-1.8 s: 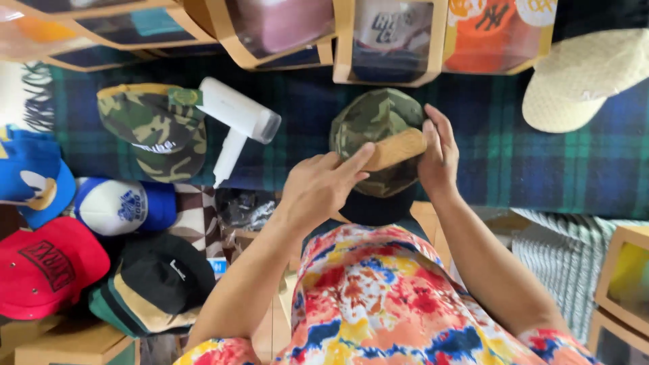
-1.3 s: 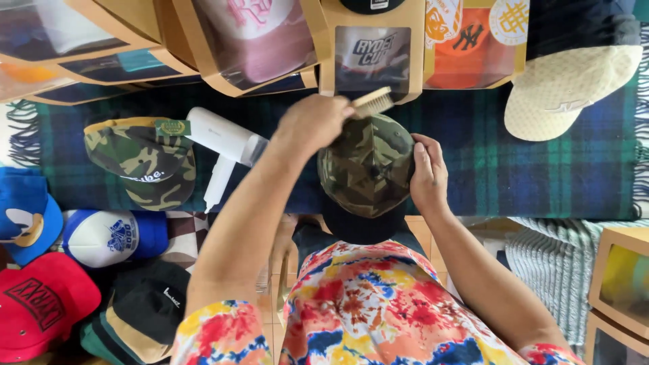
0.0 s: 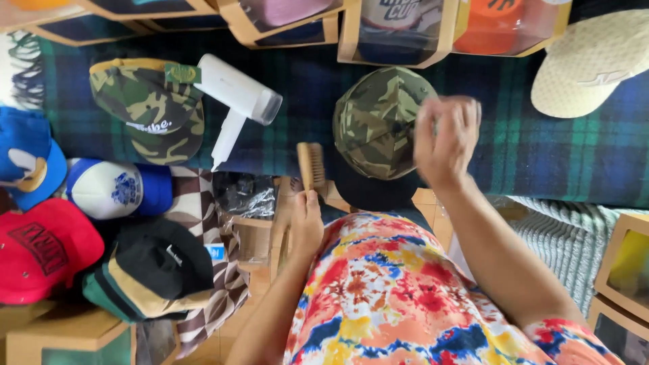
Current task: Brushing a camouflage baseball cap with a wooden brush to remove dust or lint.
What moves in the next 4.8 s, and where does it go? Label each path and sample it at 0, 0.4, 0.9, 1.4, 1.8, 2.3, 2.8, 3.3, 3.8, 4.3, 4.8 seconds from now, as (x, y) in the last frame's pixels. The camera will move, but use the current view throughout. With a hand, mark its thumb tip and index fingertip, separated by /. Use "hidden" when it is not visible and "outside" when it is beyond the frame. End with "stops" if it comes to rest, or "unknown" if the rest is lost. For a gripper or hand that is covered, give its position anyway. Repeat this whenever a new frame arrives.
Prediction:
camouflage cap with black brim: (382, 136) (389, 133) (389, 128) (383, 126) (384, 130) (387, 132) (387, 133) (382, 138) (407, 127) (403, 127) (400, 123)
wooden brush: (310, 176) (381, 153) (367, 195) (384, 195) (386, 207) (377, 191) (416, 169) (447, 153) (454, 124) (458, 138) (445, 144)
left hand: (314, 189)/(318, 192) (345, 186)/(348, 174) (319, 160)/(340, 167) (336, 166)/(336, 170) (337, 166)/(339, 170) (339, 170)/(340, 173) (339, 171)/(341, 174) (339, 169)/(338, 175) (409, 147)/(398, 117) stops
right hand: (417, 119)/(419, 111) (376, 194)/(389, 187) (386, 212)/(391, 203) (407, 210)/(410, 203) (409, 216)/(415, 205) (410, 194)/(409, 191) (443, 187)/(444, 181) (453, 174)/(447, 179) (452, 148)/(453, 136) (456, 167)/(465, 144) (452, 154)/(453, 140)

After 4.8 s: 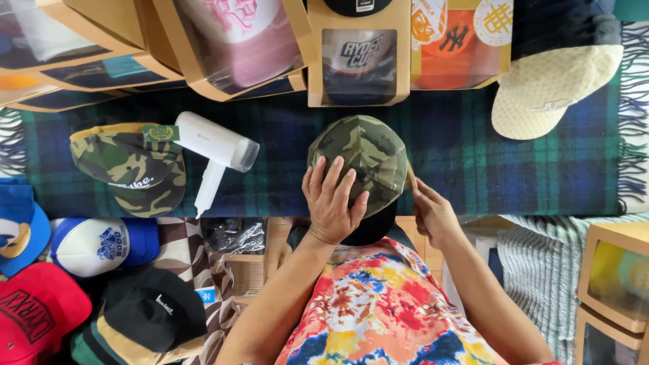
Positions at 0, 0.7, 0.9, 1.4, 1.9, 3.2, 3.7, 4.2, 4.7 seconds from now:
wooden brush: (412, 179) (424, 153) (411, 189) (408, 181) (354, 135) (344, 119) (372, 147) (293, 154) (295, 174)
left hand: (368, 195)/(354, 170) (367, 195)/(355, 171) (366, 196)/(354, 171) (367, 196)/(355, 172) (355, 173)/(348, 150) (328, 142)/(326, 135) (351, 154)/(348, 131) (280, 163)/(274, 164) (285, 180)/(282, 183)
right hand: (418, 189)/(419, 174) (428, 186)/(433, 165) (417, 208)/(420, 191) (416, 194)/(418, 180) (351, 213)/(358, 176) (350, 206)/(348, 203) (352, 207)/(348, 202) (357, 205)/(354, 201) (392, 164)/(403, 136)

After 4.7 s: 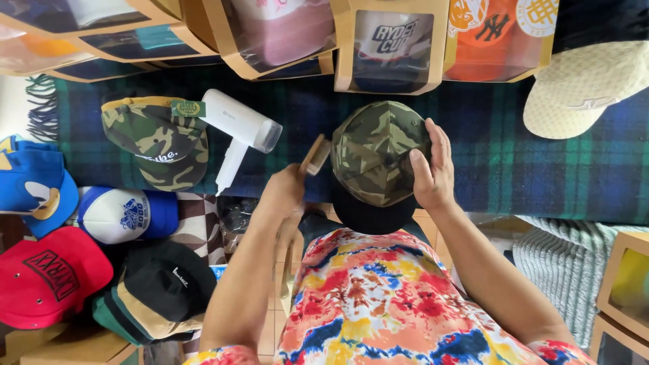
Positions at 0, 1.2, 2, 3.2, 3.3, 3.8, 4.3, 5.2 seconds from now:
wooden brush: (314, 158) (330, 161) (350, 107) (457, 142) (400, 167) (386, 206) (352, 221) (491, 162)
left hand: (305, 164)/(301, 167) (329, 195)/(322, 174) (326, 138)/(327, 126) (388, 192)/(361, 157) (379, 191)/(355, 159) (338, 194)/(338, 187) (316, 189)/(336, 197) (334, 195)/(335, 196)
right hand: (415, 153)/(429, 124) (416, 153)/(430, 123) (415, 153)/(429, 124) (458, 180)/(462, 167) (430, 193)/(437, 178) (417, 218)/(426, 219) (368, 230)/(378, 225) (490, 193)/(497, 179)

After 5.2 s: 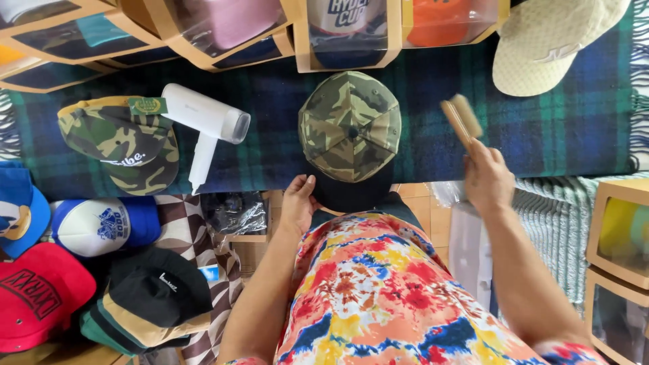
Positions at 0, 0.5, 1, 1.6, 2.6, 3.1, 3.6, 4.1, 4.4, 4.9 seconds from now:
camouflage cap with black brim: (350, 140) (349, 140) (342, 138) (312, 129) (405, 115) (412, 115) (409, 114) (406, 108) (407, 116) (414, 119)
wooden brush: (464, 127) (455, 120) (455, 120) (455, 120) (457, 120) (445, 149) (414, 173) (427, 166) (394, 193) (453, 148)
left hand: (313, 179)/(314, 181) (301, 154)/(297, 143) (291, 128)/(295, 119) (247, 166)/(257, 136) (366, 143)/(362, 138) (384, 143)/(377, 139) (370, 141)/(362, 138) (374, 149)/(367, 157) (373, 146)/(364, 149) (374, 149)/(371, 154)
right hand: (468, 160)/(474, 144) (411, 129)/(409, 115) (396, 98)/(375, 102) (383, 115)/(382, 90) (453, 141)/(466, 131) (451, 173)/(453, 166) (442, 183)/(456, 190) (439, 183)/(455, 187) (415, 198)/(434, 200) (451, 172)/(468, 181)

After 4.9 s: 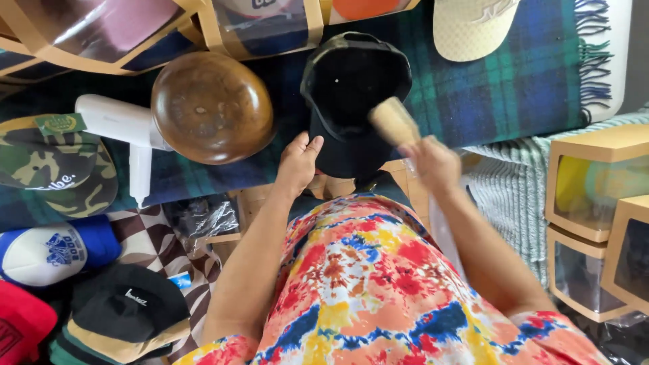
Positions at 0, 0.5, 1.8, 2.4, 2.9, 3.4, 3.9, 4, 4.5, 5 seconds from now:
camouflage cap with black brim: (355, 103) (374, 137) (376, 122) (376, 122) (364, 127) (379, 120) (374, 116) (371, 117) (369, 99) (358, 96)
wooden brush: (400, 130) (381, 132) (333, 168) (340, 134) (357, 98) (328, 171) (362, 121) (360, 107) (391, 147) (376, 161)
left hand: (317, 141)/(317, 146) (335, 160)/(318, 143) (335, 168)/(326, 155) (335, 169)/(328, 155) (334, 168)/(329, 156) (336, 170)/(331, 163) (315, 124)/(322, 123) (319, 120)/(328, 120) (335, 150)/(330, 146) (330, 149)/(329, 157)
right hand: (400, 154)/(419, 162) (384, 149)/(403, 152) (348, 158)/(371, 154) (358, 145)/(380, 142) (363, 129)/(382, 130) (346, 156)/(367, 154) (372, 141)/(389, 139) (371, 136)/(390, 134) (402, 171)/(415, 172) (392, 175)/(409, 176)

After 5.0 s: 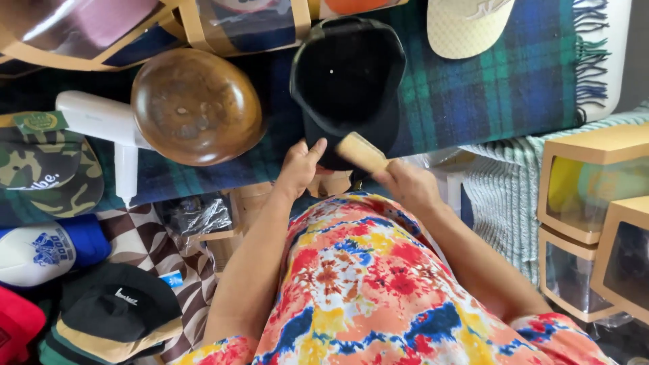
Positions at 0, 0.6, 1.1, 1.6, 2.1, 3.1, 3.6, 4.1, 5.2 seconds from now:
camouflage cap with black brim: (348, 89) (341, 103) (351, 106) (356, 111) (356, 111) (332, 112) (346, 112) (360, 106) (349, 100)
wooden brush: (366, 157) (327, 138) (359, 122) (376, 106) (320, 134) (351, 103) (356, 126) (368, 118) (346, 118)
left hand: (319, 145)/(319, 152) (327, 157)/(318, 156) (327, 158)/(317, 149) (316, 151)/(306, 140) (320, 157)/(310, 152) (289, 137)/(278, 128) (306, 148)/(301, 145) (315, 146)/(311, 141) (316, 147)/(306, 144)
right hand: (383, 172)/(399, 173) (350, 154)/(346, 138) (372, 145)/(369, 131) (391, 131)/(387, 114) (342, 151)/(339, 138) (366, 133)/(365, 113) (378, 149)/(371, 136) (378, 150)/(374, 135) (366, 141)/(367, 121)

